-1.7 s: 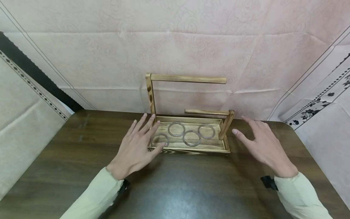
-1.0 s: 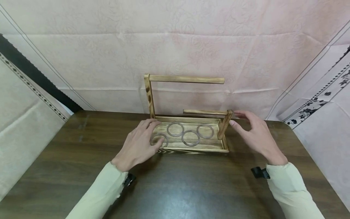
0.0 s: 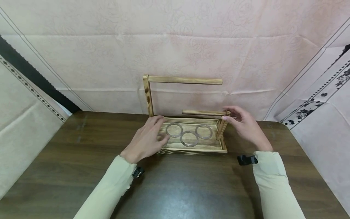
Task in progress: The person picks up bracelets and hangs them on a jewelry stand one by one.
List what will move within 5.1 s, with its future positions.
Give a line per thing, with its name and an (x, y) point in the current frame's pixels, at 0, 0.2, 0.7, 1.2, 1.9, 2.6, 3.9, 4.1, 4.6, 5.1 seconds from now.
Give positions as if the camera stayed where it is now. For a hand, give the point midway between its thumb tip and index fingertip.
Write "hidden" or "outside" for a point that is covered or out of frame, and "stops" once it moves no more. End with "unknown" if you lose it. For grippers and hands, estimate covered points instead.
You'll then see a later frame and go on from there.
left hand: (166, 127) (168, 127) (171, 128) (178, 129) (180, 130) (187, 128) (201, 131) (203, 131) (208, 132) (210, 132)

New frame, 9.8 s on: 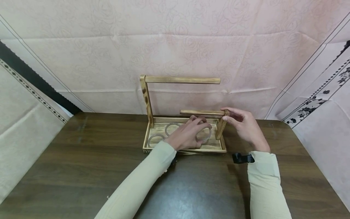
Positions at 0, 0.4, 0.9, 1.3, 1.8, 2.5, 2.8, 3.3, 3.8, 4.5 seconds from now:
translucent grey-pink bangle bracelet: (203, 134) (202, 134) (201, 134) (199, 134) (197, 133) (195, 133) (194, 133) (190, 133) (186, 133) (181, 131)
left hand: (206, 135) (206, 135) (203, 136) (203, 135) (201, 136) (200, 136) (199, 136) (194, 137) (190, 136) (184, 136)

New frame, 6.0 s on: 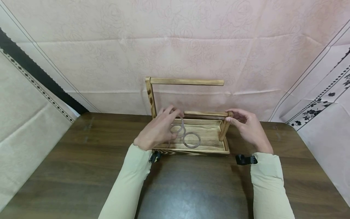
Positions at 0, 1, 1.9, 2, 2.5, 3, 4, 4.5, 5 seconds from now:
translucent grey-pink bangle bracelet: (176, 125) (177, 118) (182, 118) (183, 118) (185, 119) (187, 120) (192, 120) stops
left hand: (177, 126) (179, 120) (185, 120) (186, 120) (188, 120) (189, 121) (193, 122) stops

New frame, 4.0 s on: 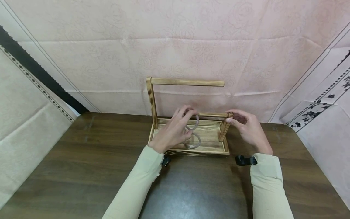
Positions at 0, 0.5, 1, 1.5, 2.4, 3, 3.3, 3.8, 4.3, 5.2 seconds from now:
translucent grey-pink bangle bracelet: (192, 121) (194, 121) (194, 121) (195, 121) (198, 121) (201, 121) (202, 121) (205, 121) (208, 121) (211, 121)
left hand: (194, 122) (196, 122) (196, 122) (197, 123) (200, 123) (203, 123) (204, 123) (207, 122) (210, 122) (213, 124)

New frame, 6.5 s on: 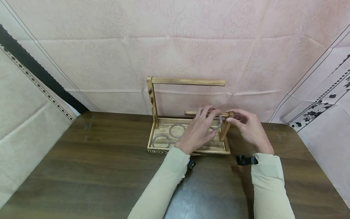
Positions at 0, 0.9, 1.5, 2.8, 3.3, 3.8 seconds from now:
left hand: (218, 122) (220, 121) (216, 122) (207, 134) (204, 138) (200, 138)

